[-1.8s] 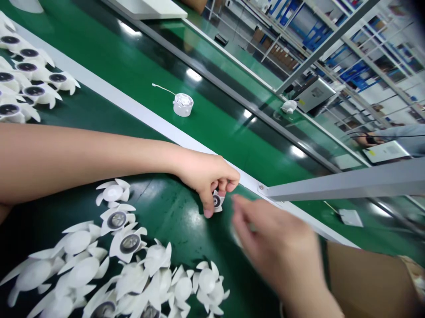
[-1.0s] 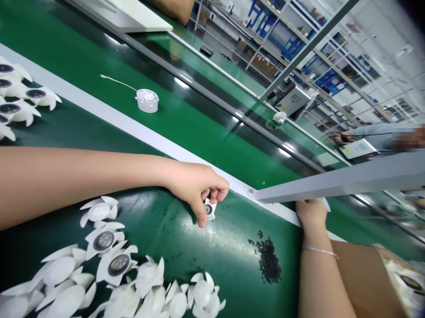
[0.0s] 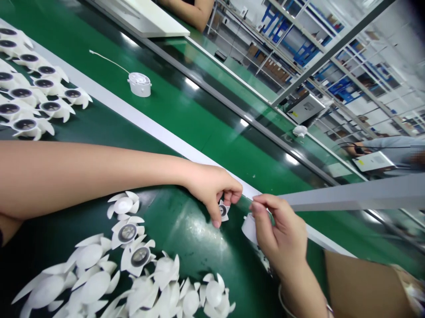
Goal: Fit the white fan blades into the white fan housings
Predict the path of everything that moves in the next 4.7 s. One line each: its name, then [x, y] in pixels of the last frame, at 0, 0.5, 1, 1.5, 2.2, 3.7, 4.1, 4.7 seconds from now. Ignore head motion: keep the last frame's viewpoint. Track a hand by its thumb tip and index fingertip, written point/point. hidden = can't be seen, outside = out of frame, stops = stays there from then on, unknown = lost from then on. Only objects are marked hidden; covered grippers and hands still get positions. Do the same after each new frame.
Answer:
white fan housing with wire: [251, 228] [242, 219] [248, 209] [286, 214] [287, 227] [223, 207] stops
left hand: [217, 230]/[232, 205] [218, 229]/[231, 205] [217, 229]/[230, 205] [217, 229]/[229, 205] [218, 227]/[232, 206] [222, 212]/[231, 198] [212, 213]/[230, 200] [215, 215]/[231, 196]
right hand: [253, 208]/[247, 204] [243, 230]/[240, 202] [251, 221]/[252, 199] [298, 206]/[267, 203] [301, 216]/[263, 214] [233, 219]/[227, 213] [234, 221]/[232, 204] [232, 220]/[231, 199]

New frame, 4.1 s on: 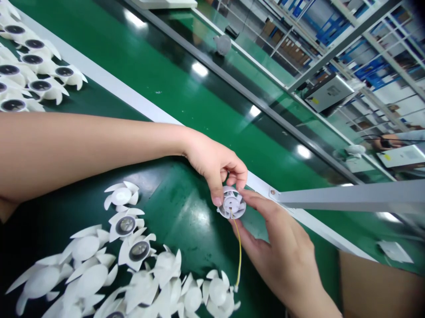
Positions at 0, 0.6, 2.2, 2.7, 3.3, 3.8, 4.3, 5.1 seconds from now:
white fan housing with wire: [232, 203] [231, 202] [239, 196] [265, 157] stops
white fan blade: [167, 265] [167, 265] [167, 265] [171, 275] [208, 221] [222, 219] stops
white fan housing with wire: [395, 252] [395, 252] [395, 252] [395, 252] [395, 252] [395, 252] [331, 203] [302, 182]
left hand: [218, 209]/[238, 195] [221, 211]/[240, 190] [219, 212]/[220, 192] [151, 266]/[170, 268] [216, 210]/[220, 221] [214, 229]/[233, 220] [215, 224]/[236, 216] [216, 225]/[236, 211]
right hand: [242, 217]/[242, 200] [239, 217]/[240, 194] [243, 209]/[247, 194] [282, 247]/[288, 261] [284, 249]/[285, 264] [255, 227]/[252, 235] [232, 221]/[228, 225] [305, 197]/[300, 193]

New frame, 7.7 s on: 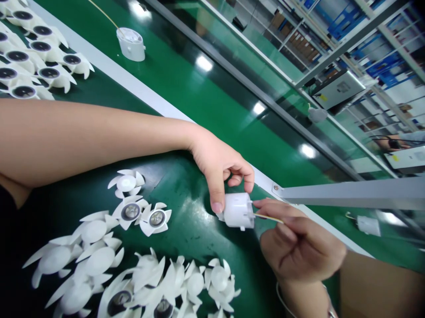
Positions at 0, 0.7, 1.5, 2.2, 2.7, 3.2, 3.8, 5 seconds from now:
white fan housing with wire: [238, 210] [227, 220] [232, 207] [124, 47] stops
white fan blade: [156, 219] [156, 219] [156, 219] [164, 221] [221, 209] [221, 209] [217, 204] hidden
white fan housing with wire: [369, 225] [369, 225] [369, 225] [369, 225] [369, 225] [369, 225] [369, 225] [215, 204]
left hand: [218, 214]/[247, 197] [217, 218]/[243, 197] [226, 212]/[241, 193] [174, 224]/[206, 203] [225, 216]/[223, 195] [203, 220]/[231, 209] [206, 215]/[220, 204] [248, 202]/[251, 188]
right hand: [262, 221]/[270, 232] [242, 228]/[244, 216] [239, 224]/[233, 216] [308, 203]/[314, 192] [284, 258]/[276, 254] [281, 247]/[277, 249] [222, 212]/[218, 208] [232, 224]/[231, 211]

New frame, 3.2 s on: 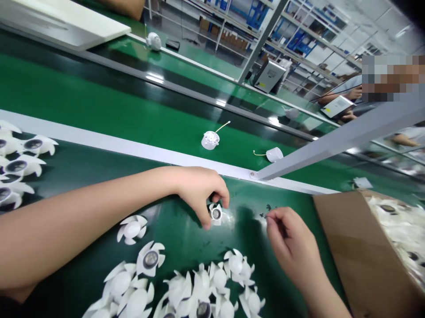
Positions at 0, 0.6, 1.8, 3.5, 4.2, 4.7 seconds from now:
white fan housing with wire: [274, 155] [274, 155] [212, 207] [193, 132] stops
white fan blade: [132, 229] [132, 229] [132, 229] [159, 206] [209, 192] [202, 193]
left hand: [206, 228]/[224, 208] [207, 223]/[215, 209] [231, 200]/[232, 186] [159, 215]/[171, 207] [210, 211]/[217, 191] [204, 206]/[221, 174]
right hand: [268, 218]/[266, 222] [219, 214]/[214, 213] [227, 220]/[223, 211] [269, 210]/[273, 219] [255, 204]/[255, 208] [211, 192]/[210, 196]

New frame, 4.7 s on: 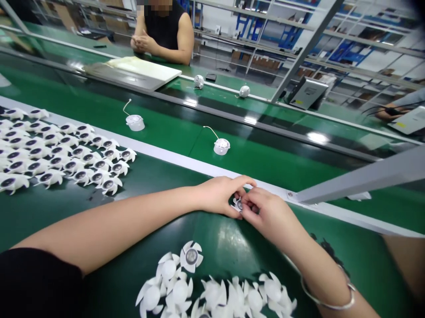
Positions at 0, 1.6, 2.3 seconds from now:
white fan housing with wire: [359, 196] [298, 201] [240, 204]
left hand: [238, 216]/[257, 187] [251, 186]/[250, 175] [244, 203]/[242, 191]
right hand: [246, 204]/[244, 208] [299, 217]/[300, 207] [245, 214]/[242, 209]

